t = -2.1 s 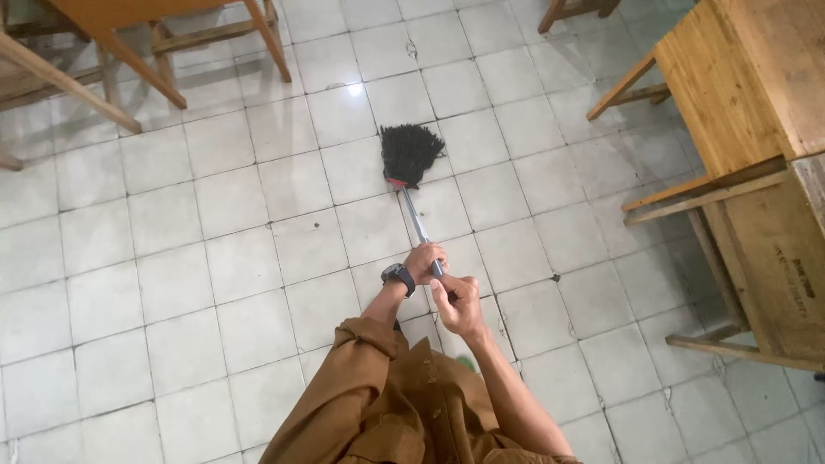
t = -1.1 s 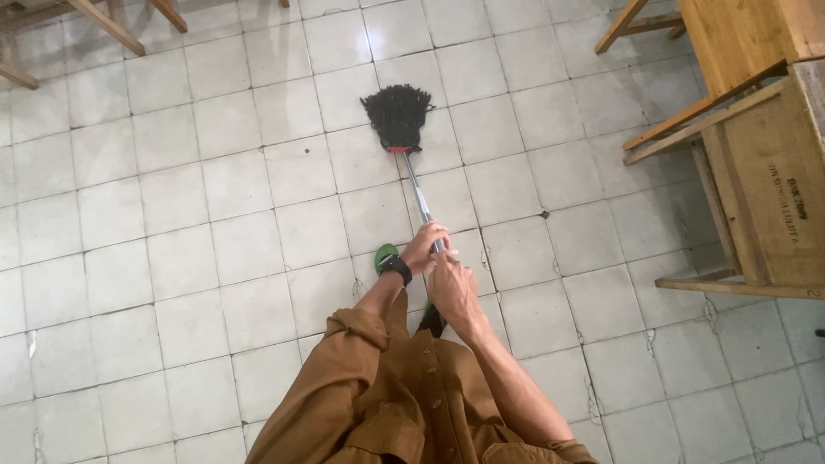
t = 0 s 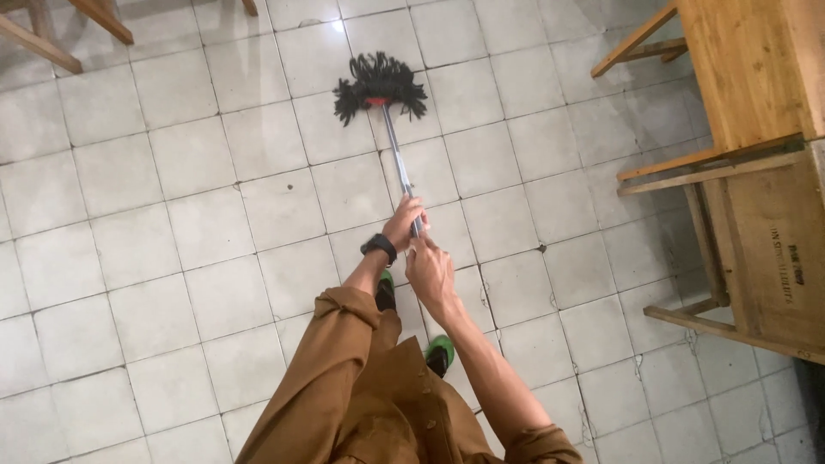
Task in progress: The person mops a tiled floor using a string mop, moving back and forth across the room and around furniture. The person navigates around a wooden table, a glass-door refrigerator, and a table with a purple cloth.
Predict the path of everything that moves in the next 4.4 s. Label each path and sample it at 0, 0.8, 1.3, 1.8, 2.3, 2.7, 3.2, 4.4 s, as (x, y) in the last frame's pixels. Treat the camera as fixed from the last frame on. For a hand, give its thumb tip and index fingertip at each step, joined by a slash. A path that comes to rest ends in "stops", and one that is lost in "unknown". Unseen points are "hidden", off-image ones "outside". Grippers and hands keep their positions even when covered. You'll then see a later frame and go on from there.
black string mop with metal handle: (396, 152) (436, 244) (488, 361) (480, 340) (482, 331) (450, 237) (444, 201) (554, 331)
left hand: (433, 226)/(425, 222) (490, 320)/(479, 301) (554, 424)/(538, 412) (516, 394)/(508, 391) (528, 390)/(515, 386) (480, 302)/(476, 292) (469, 277)/(473, 250) (577, 379)/(572, 375)
right hand: (411, 251)/(407, 245) (477, 356)/(475, 347) outside outside/(515, 450) (537, 456)/(526, 437) (485, 350)/(481, 335) (480, 306)/(478, 285) (628, 463)/(617, 439)

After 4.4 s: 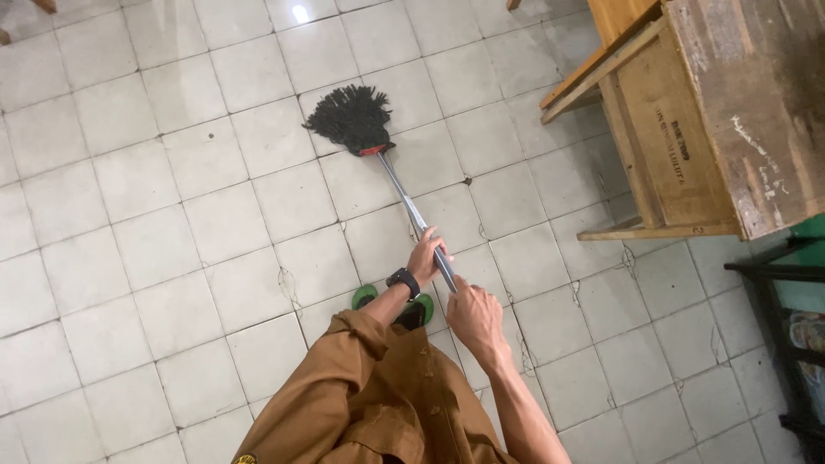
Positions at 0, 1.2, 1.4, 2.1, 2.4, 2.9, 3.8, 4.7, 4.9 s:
black string mop with metal handle: (404, 195) (380, 47) (375, 31) (418, 87) (463, 139) (458, 122) (472, 92) (482, 75) (479, 87)
left hand: (452, 260)/(444, 254) (417, 134)/(414, 120) (419, 101)/(406, 86) (462, 156)/(451, 145) (491, 199)/(486, 190) (490, 172)/(474, 183) (517, 171)/(502, 170) (503, 181)/(518, 138) (496, 177)/(511, 150)
right hand: (455, 297)/(453, 282) (421, 135)/(416, 120) (409, 121)/(410, 108) (470, 138)/(456, 127) (524, 192)/(511, 183) (470, 185)/(474, 197) (504, 171)/(501, 177) (521, 146)/(516, 151) (515, 156)/(510, 163)

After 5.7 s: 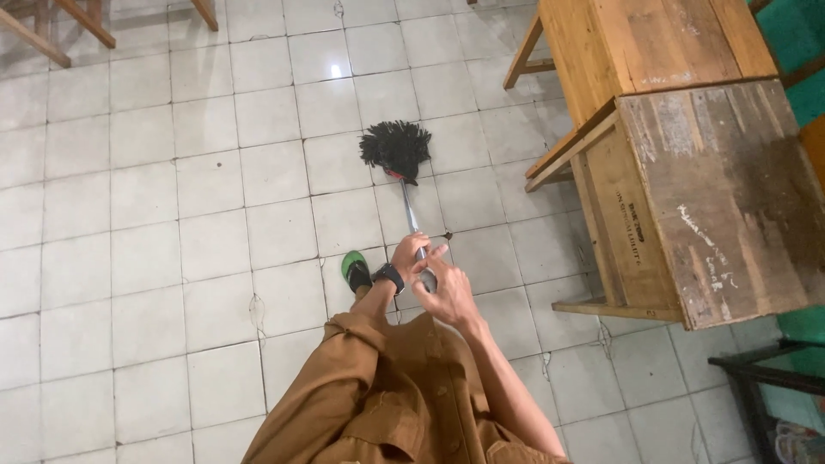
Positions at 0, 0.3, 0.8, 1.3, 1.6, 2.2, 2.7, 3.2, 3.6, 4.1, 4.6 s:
black string mop with metal handle: (410, 209) (402, 228) (326, 259) (231, 280) (206, 285) (203, 283) (208, 278) (214, 279) (243, 284) (275, 268) (350, 248)
left hand: (434, 256)/(425, 256) (435, 267)/(424, 271) (387, 306)/(369, 303) (317, 327)/(305, 318) (295, 319)/(284, 318) (286, 317)/(274, 317) (297, 310)/(283, 312) (292, 300)/(284, 307) (314, 300)/(302, 305) (350, 277)/(340, 284) (407, 282)/(395, 287)
right hand: (417, 285)/(415, 276) (419, 303)/(413, 300) (357, 326)/(351, 331) (245, 351)/(243, 356) (203, 353)/(205, 357) (189, 354)/(195, 357) (199, 350)/(206, 354) (220, 330)/(217, 328) (244, 359)/(268, 363) (287, 314)/(304, 338) (330, 304)/(347, 330)

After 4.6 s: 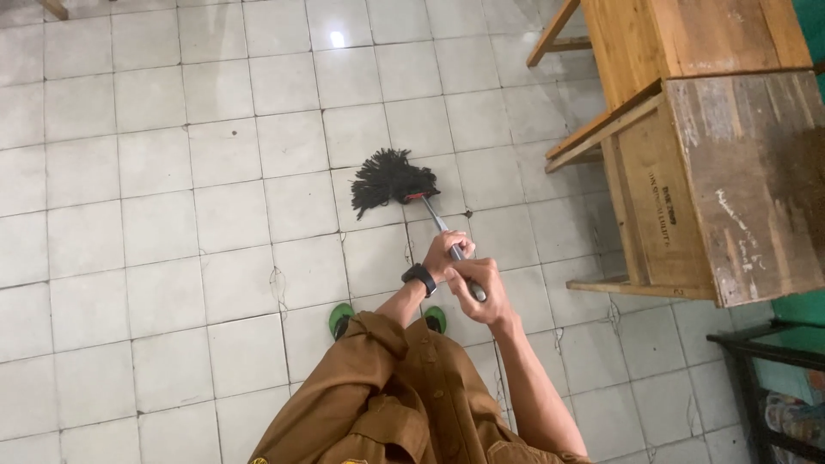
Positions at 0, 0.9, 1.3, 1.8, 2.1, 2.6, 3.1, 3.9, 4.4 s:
black string mop with metal handle: (436, 217) (398, 210) (410, 226) (364, 213) (405, 209) (366, 240) (341, 232) (318, 228) (344, 228)
left hand: (476, 252)/(462, 258) (445, 231)/(436, 246) (455, 254)/(444, 267) (414, 234)/(409, 245) (448, 245)/(437, 255) (415, 266)/(398, 279) (400, 252)/(386, 255) (377, 237)/(367, 239) (400, 260)/(396, 261)
right hand: (448, 268)/(457, 294) (436, 262)/(445, 291) (447, 284)/(451, 305) (411, 267)/(418, 293) (428, 282)/(434, 307) (389, 312)/(410, 328) (358, 261)/(370, 279) (336, 261)/(328, 243) (354, 290)/(352, 261)

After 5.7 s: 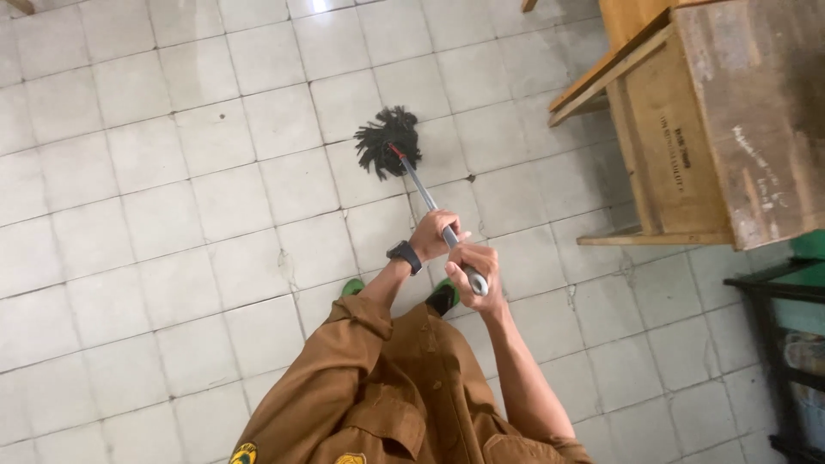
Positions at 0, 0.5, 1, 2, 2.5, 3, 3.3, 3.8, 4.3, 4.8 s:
black string mop with metal handle: (423, 192) (385, 192) (388, 160) (415, 216) (411, 208) (476, 161) (481, 143) (420, 205) (389, 225) (360, 261)
left hand: (469, 236)/(455, 235) (417, 227)/(406, 222) (425, 183)/(431, 192) (419, 256)/(412, 248) (442, 225)/(442, 228) (505, 181)/(509, 185) (489, 178)/(493, 178) (426, 252)/(416, 240) (395, 273)/(391, 260) (380, 304)/(364, 293)
right hand: (448, 262)/(455, 279) (361, 268)/(369, 284) (339, 317)/(343, 334) (335, 294)/(354, 303) (330, 314)/(345, 334) (366, 331)/(380, 346) (379, 300)/(395, 306) (355, 291)/(372, 302) (309, 304)/(314, 314) (271, 357)/(293, 336)

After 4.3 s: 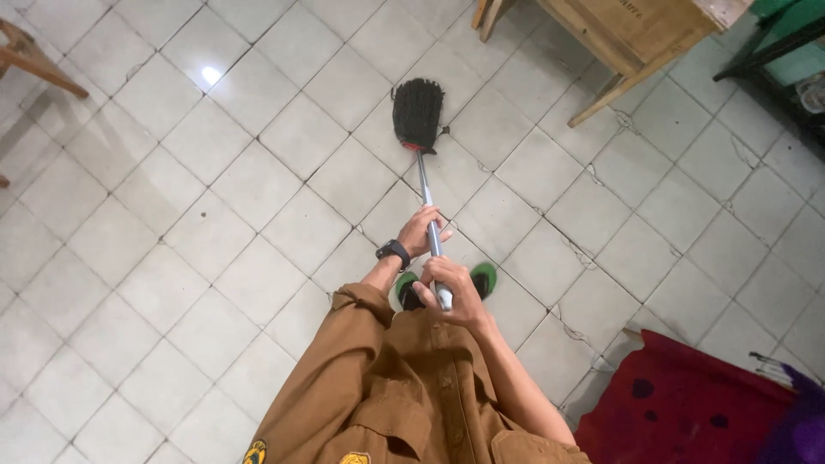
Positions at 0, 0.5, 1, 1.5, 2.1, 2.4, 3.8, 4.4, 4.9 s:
black string mop with metal handle: (427, 191) (423, 236) (399, 290) (384, 231) (375, 159) (371, 191) (403, 259) (373, 313) (385, 274)
left hand: (449, 235)/(439, 227) (455, 268)/(435, 268) (422, 333)/(411, 330) (379, 299)/(394, 284) (371, 239)/(387, 222) (377, 260)/(389, 244) (391, 318)/(389, 303) (368, 373)/(360, 355) (371, 339)/(364, 323)
right hand: (415, 286)/(424, 293) (414, 348)/(417, 323) (397, 409)/(397, 394) (375, 347)/(380, 325) (352, 259)/(367, 236) (352, 296)/(370, 272) (339, 363)/(365, 338) (301, 440)/(328, 408) (316, 387)/(340, 362)

